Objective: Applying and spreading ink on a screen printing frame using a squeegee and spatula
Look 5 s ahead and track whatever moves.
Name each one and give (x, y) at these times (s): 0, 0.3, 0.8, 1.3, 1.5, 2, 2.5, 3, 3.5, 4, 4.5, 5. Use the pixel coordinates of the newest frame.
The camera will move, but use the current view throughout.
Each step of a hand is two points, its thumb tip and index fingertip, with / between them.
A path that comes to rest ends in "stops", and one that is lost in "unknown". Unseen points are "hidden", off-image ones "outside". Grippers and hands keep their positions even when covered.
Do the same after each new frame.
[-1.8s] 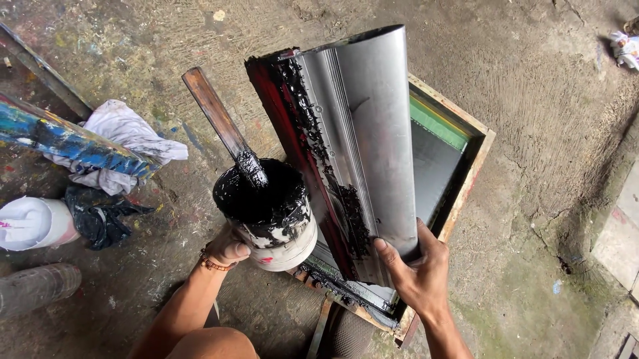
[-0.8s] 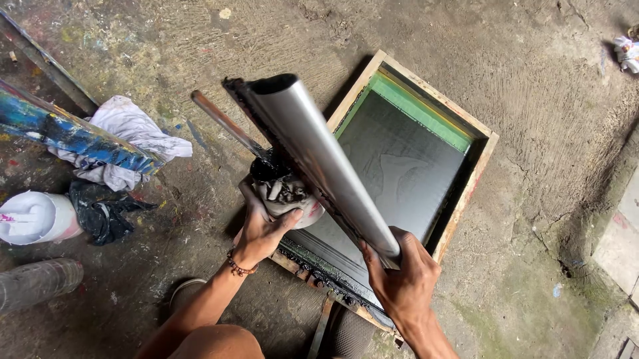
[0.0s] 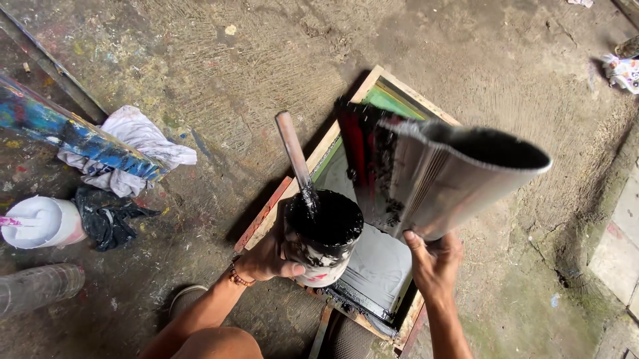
aluminium squeegee with red blade: (424, 175) (401, 206) (415, 235) (378, 245) (370, 246) (362, 262) (408, 161) (410, 143) (408, 152) (392, 170) (368, 216) (350, 237)
black ink cup with wooden spatula: (321, 237) (324, 239) (301, 240) (246, 178) (249, 185) (246, 177) stops
left hand: (302, 272)/(309, 209) (301, 274)/(310, 213) (273, 281)/(297, 212) (247, 203)/(222, 174) (242, 203)/(220, 178) (243, 241)/(232, 225) (232, 252)/(229, 241) (205, 293)/(199, 281) (201, 295)/(192, 280) (198, 295)/(188, 279) (204, 290)/(197, 277) (266, 259)/(259, 234)
right hand: (408, 233)/(418, 233) (400, 241)/(411, 238) (423, 265)/(431, 264) (417, 284)/(430, 276) (412, 277)/(425, 271) (399, 268)/(412, 268) (420, 188)/(430, 194) (424, 159)/(430, 165) (425, 164)/(429, 158) (413, 176)/(412, 167) (389, 224)/(388, 217) (375, 241)/(374, 234)

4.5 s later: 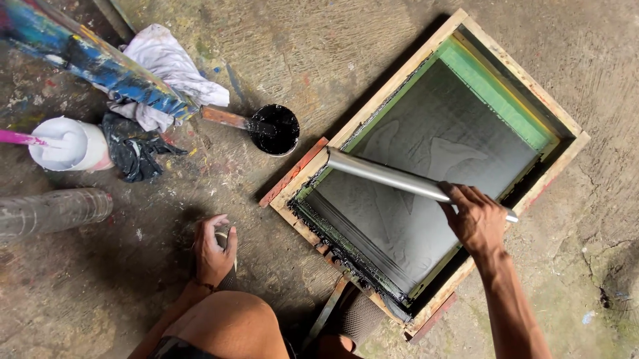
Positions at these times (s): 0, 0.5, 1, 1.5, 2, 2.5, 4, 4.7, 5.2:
aluminium squeegee with red blade: (417, 185) (392, 206) (382, 165) (381, 156) (400, 160) (449, 171) (436, 202) (426, 217) (406, 221)
black ink cup with wooden spatula: (275, 131) (275, 131) (275, 131) (275, 131) (275, 131) (275, 131) (292, 136) (293, 128) (293, 128)
left hand: (233, 228)/(227, 215) (297, 214)/(293, 186) (291, 214)/(283, 201) (309, 230)/(296, 218) (332, 242)/(317, 231) (346, 163)/(338, 140) (276, 158)/(263, 135) (250, 205)/(251, 187) (253, 219)/(256, 205)
right hand: (441, 199)/(442, 192) (420, 216)/(420, 209) (402, 162)/(401, 152) (401, 150)/(388, 135) (423, 149)/(407, 140) (483, 179)/(486, 168) (466, 207)/(459, 197) (443, 227)/(443, 210) (420, 226)/(408, 210)

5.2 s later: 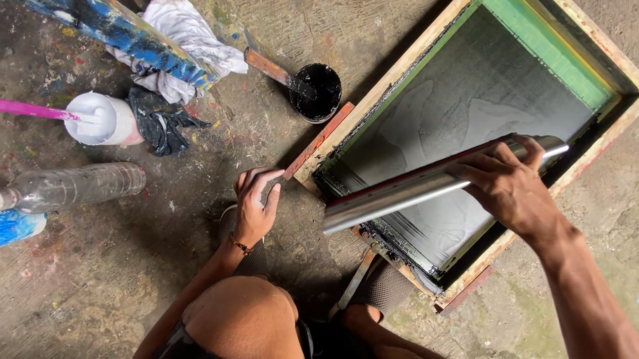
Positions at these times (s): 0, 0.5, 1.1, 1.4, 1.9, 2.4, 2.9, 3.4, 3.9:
aluminium squeegee with red blade: (441, 184) (419, 160) (424, 144) (418, 142) (467, 143) (454, 148) (468, 138) (497, 135) (492, 141)
left hand: (281, 187)/(282, 173) (319, 208)/(312, 196) (330, 212)/(314, 203) (339, 207)/(323, 205) (374, 195)/(357, 191) (355, 192)/(349, 176) (338, 248)/(355, 228) (341, 197)/(348, 169) (306, 161)/(308, 131)
right hand: (457, 190)/(444, 172) (434, 168)/(422, 147) (434, 152)/(433, 130) (431, 150)/(424, 122) (470, 158)/(481, 132) (472, 137)/(476, 134) (494, 162)/(541, 165) (537, 174)/(576, 178) (523, 188)/(563, 188)

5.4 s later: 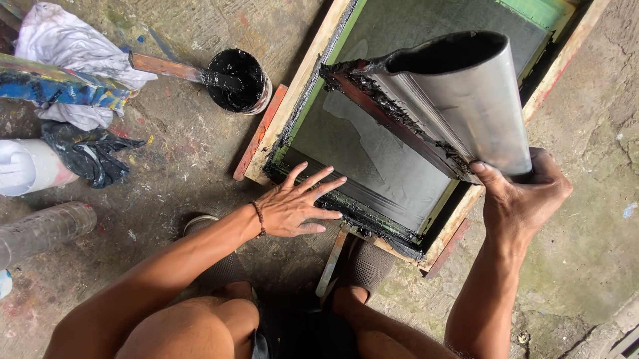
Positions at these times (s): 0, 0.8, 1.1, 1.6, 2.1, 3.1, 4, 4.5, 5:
aluminium squeegee with red blade: (439, 105) (437, 106) (439, 106) (439, 112) (441, 106) (432, 102) (432, 106) (453, 109) (447, 108)
left hand: (324, 228)/(338, 216) (226, 140)/(227, 107) (233, 130)/(224, 94) (260, 139)/(248, 102) (273, 189)/(277, 161) (334, 231)/(333, 214) (364, 237)/(365, 218) (235, 138)/(227, 94) (235, 137)/(227, 104)
right hand: (474, 160)/(503, 158) (470, 154)/(504, 152) (470, 155)/(505, 153) (469, 157)/(499, 156) (461, 162)/(481, 159) (460, 163)/(481, 168) (456, 169)/(482, 171) (467, 164)/(489, 164) (464, 163)/(489, 162)

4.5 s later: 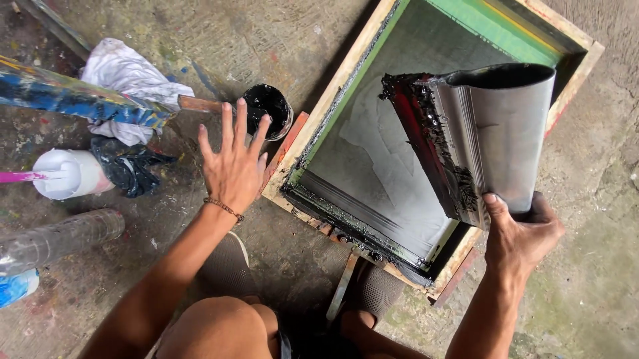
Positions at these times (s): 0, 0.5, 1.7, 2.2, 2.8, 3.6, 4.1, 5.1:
aluminium squeegee with red blade: (471, 140) (466, 139) (448, 115) (498, 127) (536, 130) (522, 125) (511, 61) outside
black ink cup with wooden spatula: (267, 112) (267, 112) (267, 112) (267, 112) (267, 112) (267, 112) (255, 102) (311, 160)
left hand: (267, 156)/(265, 117) (268, 155)/(263, 125) (349, 247)/(351, 226) (387, 267)/(391, 250) (251, 151)/(255, 118) (263, 158)/(234, 129) (275, 123)/(216, 85) (329, 192)/(270, 149)
right hand: (484, 191)/(506, 193) (482, 190)/(506, 191) (475, 181)/(499, 184) (493, 194)/(509, 196) (528, 195)/(509, 198) (503, 185)/(493, 186) (467, 164)/(453, 162) (403, 130)/(408, 121)

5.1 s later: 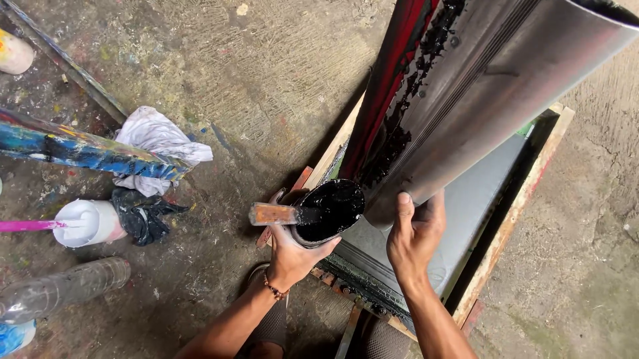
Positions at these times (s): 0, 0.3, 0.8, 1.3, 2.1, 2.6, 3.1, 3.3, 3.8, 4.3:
aluminium squeegee with red blade: (469, 95) (458, 97) (402, 112) (416, 116) (442, 106) (418, 113) (433, 116) (416, 123) (432, 144) (414, 159)
black ink cup with wooden spatula: (326, 213) (334, 208) (322, 194) (330, 199) (332, 221) (340, 209) (344, 205) (342, 195) (329, 193) (349, 168)
left hand: (340, 243)/(289, 204) (346, 239)/(294, 196) (345, 232)/(283, 172) (349, 230)/(291, 171) (346, 230)/(299, 205) (362, 222)/(308, 195) (364, 213)/(313, 181) (361, 206)/(309, 170) (347, 211)/(285, 169) (355, 204)/(309, 162)
right hand: (401, 189)/(405, 182) (391, 196)/(399, 187) (386, 209)/(392, 209) (386, 208)/(391, 208) (404, 202)/(410, 203) (403, 206)/(411, 203) (408, 207)/(416, 203) (400, 213)/(410, 206) (409, 219)/(414, 222) (400, 234)/(407, 234)

